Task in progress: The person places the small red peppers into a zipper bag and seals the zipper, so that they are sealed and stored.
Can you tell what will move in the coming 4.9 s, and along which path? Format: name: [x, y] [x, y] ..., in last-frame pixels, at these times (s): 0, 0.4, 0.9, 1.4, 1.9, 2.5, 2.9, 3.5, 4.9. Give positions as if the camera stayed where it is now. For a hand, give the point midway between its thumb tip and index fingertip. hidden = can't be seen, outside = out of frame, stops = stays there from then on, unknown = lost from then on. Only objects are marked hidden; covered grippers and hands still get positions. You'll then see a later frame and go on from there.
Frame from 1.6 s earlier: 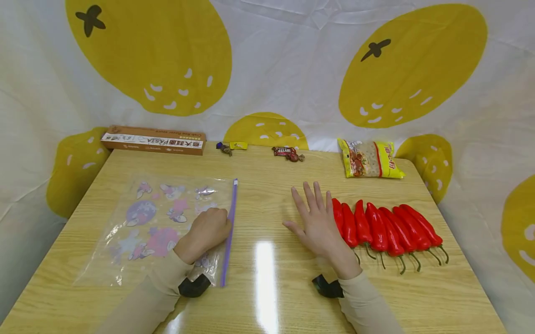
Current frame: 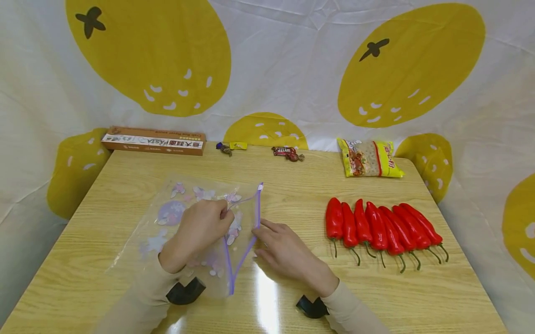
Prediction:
clear zipper bag with purple zip: [191, 237] [204, 234] [201, 234] [187, 237] stops
red pepper: [334, 219] [334, 219] [334, 219] [334, 219] [332, 217] [325, 214] [283, 222] [249, 236] [205, 213]
left hand: [220, 220] [206, 211] [220, 217] [223, 217] [228, 217] [233, 218] [236, 220] [238, 224] [240, 224]
right hand: [252, 243] [261, 236] [260, 236] [290, 227] [335, 241] [338, 241] [309, 241] [273, 246] [251, 221]

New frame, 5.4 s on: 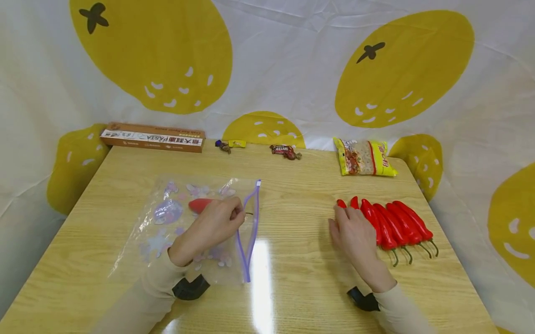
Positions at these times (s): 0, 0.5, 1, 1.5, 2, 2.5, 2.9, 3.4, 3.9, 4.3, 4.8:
red pepper: [342, 206] [342, 216] [331, 217] [311, 220] [279, 224] [247, 236] [231, 238] [212, 231] [206, 231] stops
red pepper: [354, 204] [354, 204] [354, 204] [354, 204] [354, 204] [354, 204] [354, 204] [354, 204] [354, 204] [345, 217] [346, 217]
right hand: [333, 217] [342, 226] [340, 226] [320, 229] [291, 234] [256, 242] [239, 238] [229, 232] [273, 223] [346, 215] [348, 226]

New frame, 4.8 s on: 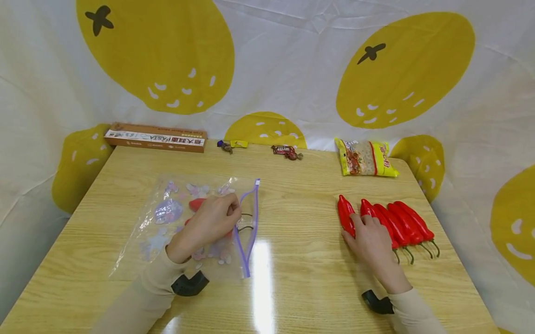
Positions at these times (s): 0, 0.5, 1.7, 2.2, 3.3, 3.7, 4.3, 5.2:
red pepper: [346, 216] [338, 211] [237, 247] [225, 243] [211, 228] stops
red pepper: [368, 210] [368, 210] [368, 210] [368, 210] [368, 210] [368, 210] [367, 217] [327, 219]
right hand: [348, 226] [342, 220] [253, 244] [240, 242] [237, 229] [303, 218] [371, 224] [334, 227]

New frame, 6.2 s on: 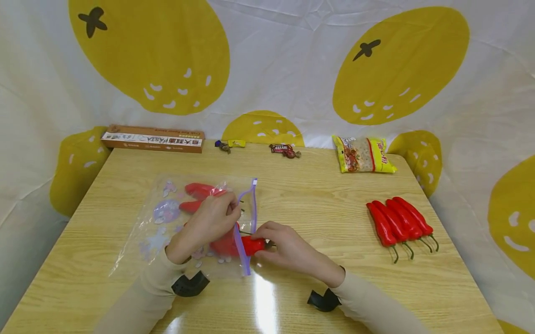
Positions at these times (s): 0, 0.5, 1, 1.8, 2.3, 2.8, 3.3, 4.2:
red pepper: [238, 246] [222, 247] [214, 247] stops
red pepper: [382, 225] [382, 225] [382, 225] [382, 225] [376, 214] [372, 217] [318, 216] [234, 229]
right hand: [252, 250] [239, 249] [234, 246] [281, 224] [383, 213] [382, 228] [320, 213] [248, 232]

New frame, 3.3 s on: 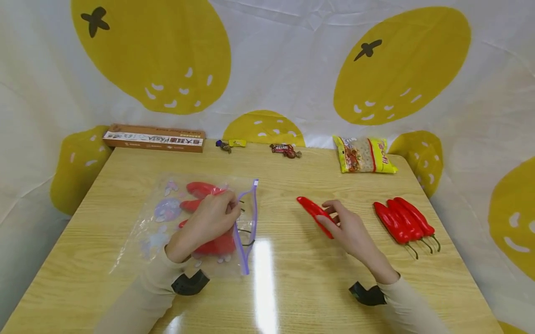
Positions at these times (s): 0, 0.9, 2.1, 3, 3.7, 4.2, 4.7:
red pepper: [318, 215] [235, 228] [199, 222] [181, 223] stops
red pepper: [391, 224] [391, 224] [391, 224] [382, 212] [383, 216] [323, 210] [256, 217]
right hand: [320, 213] [248, 231] [231, 232] [387, 209] [391, 222] [327, 214] [263, 220]

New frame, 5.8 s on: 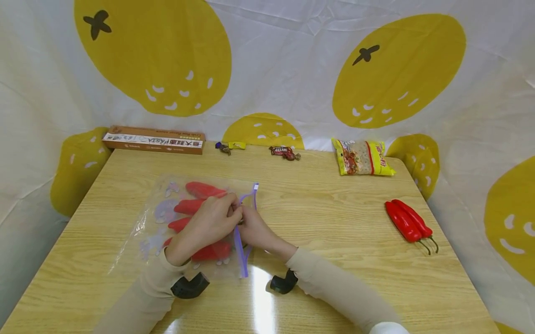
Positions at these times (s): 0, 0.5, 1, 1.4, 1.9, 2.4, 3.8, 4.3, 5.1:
red pepper: [204, 216] [181, 215] stops
red pepper: [403, 222] [403, 222] [403, 222] [391, 208] [392, 213] [388, 214] [253, 229] [238, 228] [212, 225]
right hand: [231, 225] [231, 222] [313, 210] [393, 204] [396, 217] [395, 218] [258, 229] [243, 227] [226, 230]

